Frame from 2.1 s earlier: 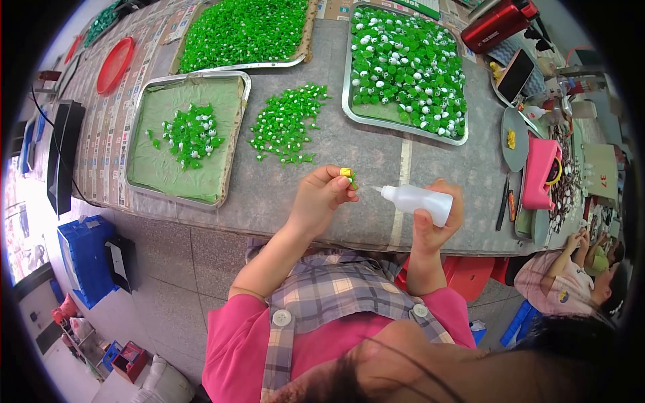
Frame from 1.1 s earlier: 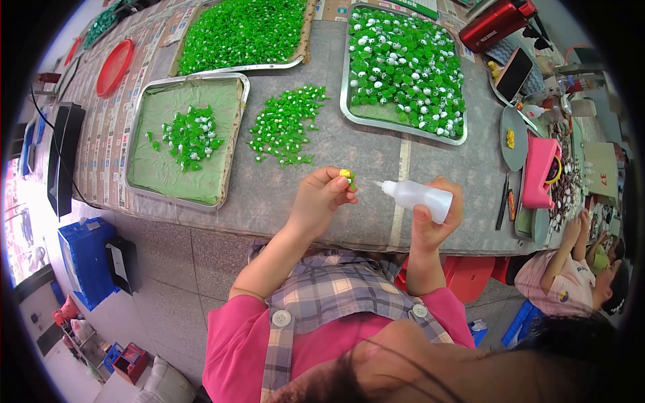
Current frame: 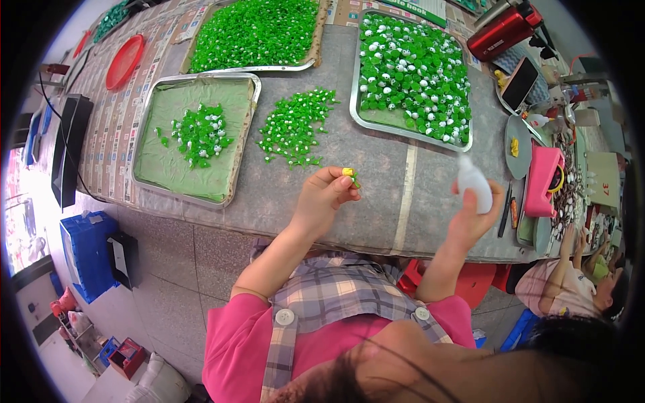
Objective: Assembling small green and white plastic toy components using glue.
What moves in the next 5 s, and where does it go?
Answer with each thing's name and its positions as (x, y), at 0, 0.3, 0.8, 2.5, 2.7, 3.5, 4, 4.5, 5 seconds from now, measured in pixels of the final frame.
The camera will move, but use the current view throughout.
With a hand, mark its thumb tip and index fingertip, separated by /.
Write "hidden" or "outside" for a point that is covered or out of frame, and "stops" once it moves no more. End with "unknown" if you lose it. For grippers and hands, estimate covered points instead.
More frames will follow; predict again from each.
small green plastic sprig with white tip: (355, 182) (350, 178) (344, 177) (360, 186) (361, 188) (367, 187) hidden hidden hidden
left hand: (346, 175)/(348, 176) (342, 172)/(345, 172) (337, 173)/(340, 172) (355, 186)/(355, 182) (358, 189)/(356, 186) (360, 190)/(362, 183) (362, 193)/(362, 183) (357, 196)/(351, 185) (207, 149)/(195, 145)
right hand: (469, 193)/(480, 185) (477, 175)/(489, 166) (404, 116)/(408, 111) (376, 192)/(374, 179) (376, 194)/(374, 182) (381, 193)/(378, 182) (380, 188)/(375, 179) (366, 188)/(360, 181) (332, 159)/(331, 151)

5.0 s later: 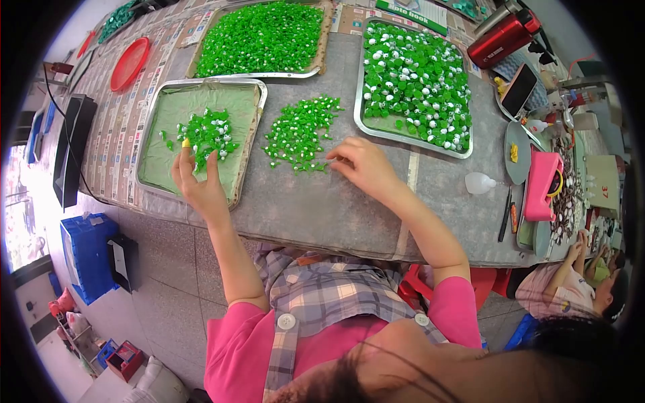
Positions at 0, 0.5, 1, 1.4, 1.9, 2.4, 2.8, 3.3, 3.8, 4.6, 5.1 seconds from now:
translucent white glue bottle: (479, 182) (479, 182) (479, 182) (477, 182) (437, 197) (424, 211) (422, 210) (425, 212) (429, 213) (484, 185) hidden
small green plastic sprig with white tip: hidden hidden (368, 209) (344, 186) (359, 189) (360, 193) (362, 193) (361, 192) (361, 191) (359, 190) (355, 188)
left hand: (213, 154)/(200, 150) (329, 187)/(334, 174) (361, 212)/(363, 201) (339, 184)/(340, 181) (352, 184)/(353, 183) (353, 185)/(356, 187) (355, 186)/(357, 187) (355, 185)/(357, 188) (355, 188)/(356, 185) (354, 191)/(354, 184) (351, 189)/(351, 182)
right hand: (336, 165)/(335, 158) (340, 183)/(343, 179) (377, 207)/(372, 207) (474, 184)/(487, 177) (429, 205)/(438, 184) (419, 222)/(435, 201) (415, 218)/(431, 201) unknown

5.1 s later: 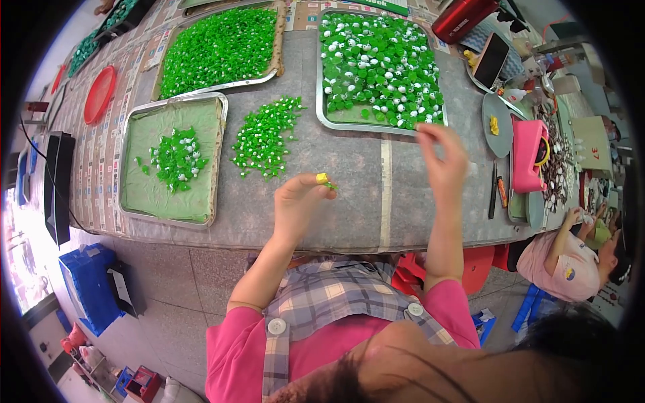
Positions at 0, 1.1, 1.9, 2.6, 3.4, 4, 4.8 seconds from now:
small green plastic sprig with white tip: (331, 185) (346, 189) (349, 193) hidden hidden hidden hidden
green and white plastic toy figure: hidden (357, 188) (355, 194) (359, 193) (340, 191) hidden hidden
left hand: (327, 187)/(326, 180) (337, 188)/(338, 184) (341, 197)/(340, 192) (352, 202)/(348, 193) (335, 199)/(329, 189) (218, 172)/(206, 163) (337, 191)/(342, 184)
right hand: (424, 137)/(428, 130) (361, 194)/(358, 179) (360, 198)/(357, 184) (366, 196)/(360, 184) (346, 190)/(340, 184) (299, 174)/(301, 163) (351, 199)/(356, 190)

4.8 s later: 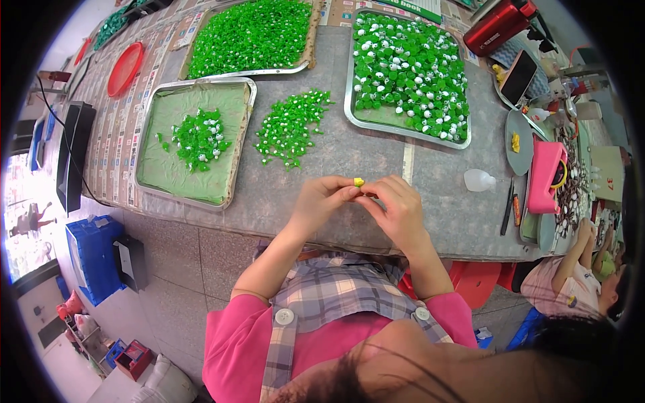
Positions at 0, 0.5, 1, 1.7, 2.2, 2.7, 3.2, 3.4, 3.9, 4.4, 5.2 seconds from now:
translucent white glue bottle: (478, 180) (478, 179) (468, 183) (423, 205) (415, 202) (421, 200) (429, 203) (423, 204) (437, 202) (479, 175) (478, 177)
small green plastic sprig with white tip: (360, 191) (339, 171) (344, 175) (351, 184) (353, 185) (353, 182) (354, 184) (353, 183) (353, 182) (351, 181) (344, 178)
left hand: (353, 189)/(358, 182) (334, 172)/(339, 161) (336, 171)/(339, 169) (343, 179)/(346, 178) (345, 180)/(347, 178) (345, 179)/(350, 179) (346, 179)/(348, 178) (347, 182)/(347, 176) (348, 182)/(347, 176) (347, 183)/(346, 176) (338, 179)/(339, 172)
right hand: (366, 197)/(371, 189) (475, 179)/(496, 173) (460, 184)/(470, 169) (426, 222)/(438, 190) (415, 216)/(429, 188) (422, 215)/(434, 188) (428, 220)/(439, 191) (426, 216)/(436, 192) (439, 207)/(449, 190) (478, 175)/(490, 164) (398, 111)/(403, 106)

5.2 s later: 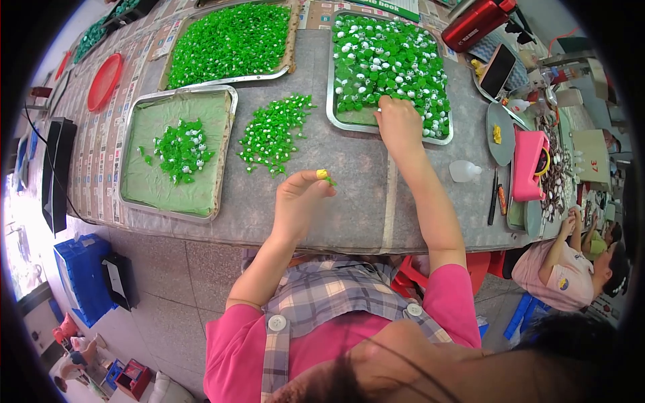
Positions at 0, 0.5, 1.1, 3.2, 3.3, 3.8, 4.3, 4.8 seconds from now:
translucent white glue bottle: (464, 171) (464, 171) (464, 171) (464, 171) (464, 171) (464, 171) (464, 171) (443, 180)
small green plastic sprig with white tip: (331, 181) (343, 182) (347, 188) hidden hidden hidden hidden hidden
green and white plastic toy figure: hidden (371, 178) (355, 190) (205, 154) hidden hidden hidden hidden
small green plastic sprig with white tip: hidden hidden hidden hidden hidden (339, 184) (322, 176) (338, 186)
left hand: (324, 182)/(325, 175) (335, 183)/(337, 177) (341, 191)/(340, 184) (217, 164)/(205, 158) (187, 163)/(164, 156) (338, 189)/(336, 176) (320, 179)/(319, 171) (331, 183)/(334, 177)
right hand: (379, 112)/(385, 106) (371, 184)/(369, 170) (354, 197)/(358, 182) (305, 150)/(304, 140) (297, 148)/(297, 139) (348, 186)/(348, 181) (475, 185)/(493, 183) (438, 182)/(441, 168)

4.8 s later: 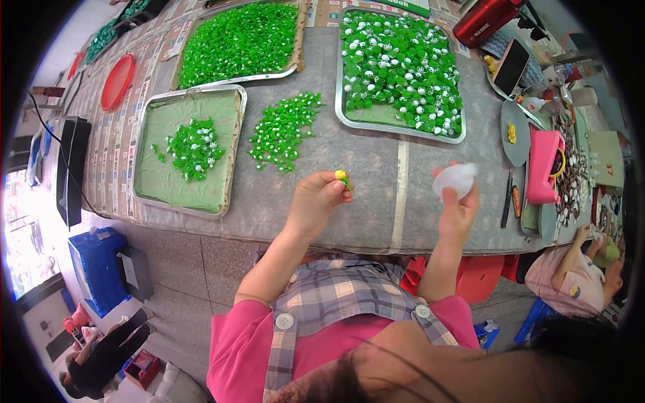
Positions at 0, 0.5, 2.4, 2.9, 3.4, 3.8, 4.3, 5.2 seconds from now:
translucent white glue bottle: (455, 181) (420, 202) (417, 205) (419, 205) (418, 201) (416, 201) (484, 169) (482, 173)
small green plastic sprig with white tip: (348, 184) (347, 185) (346, 184) (346, 184) (350, 184) (350, 185) (330, 173) (331, 176)
left hand: (340, 182)/(343, 175) (339, 182)/(341, 180) (340, 184)/(339, 179) (341, 185)/(340, 180) (340, 182)/(346, 184) (339, 181)/(346, 185) (323, 171)/(328, 171) (323, 174)/(326, 173)
right hand: (449, 183)/(454, 169) (413, 216)/(432, 187) (416, 214)/(429, 192) (414, 215)/(428, 193) (417, 215)/(429, 189) (411, 214)/(426, 189) (481, 168)/(492, 161) (402, 120)/(400, 115)

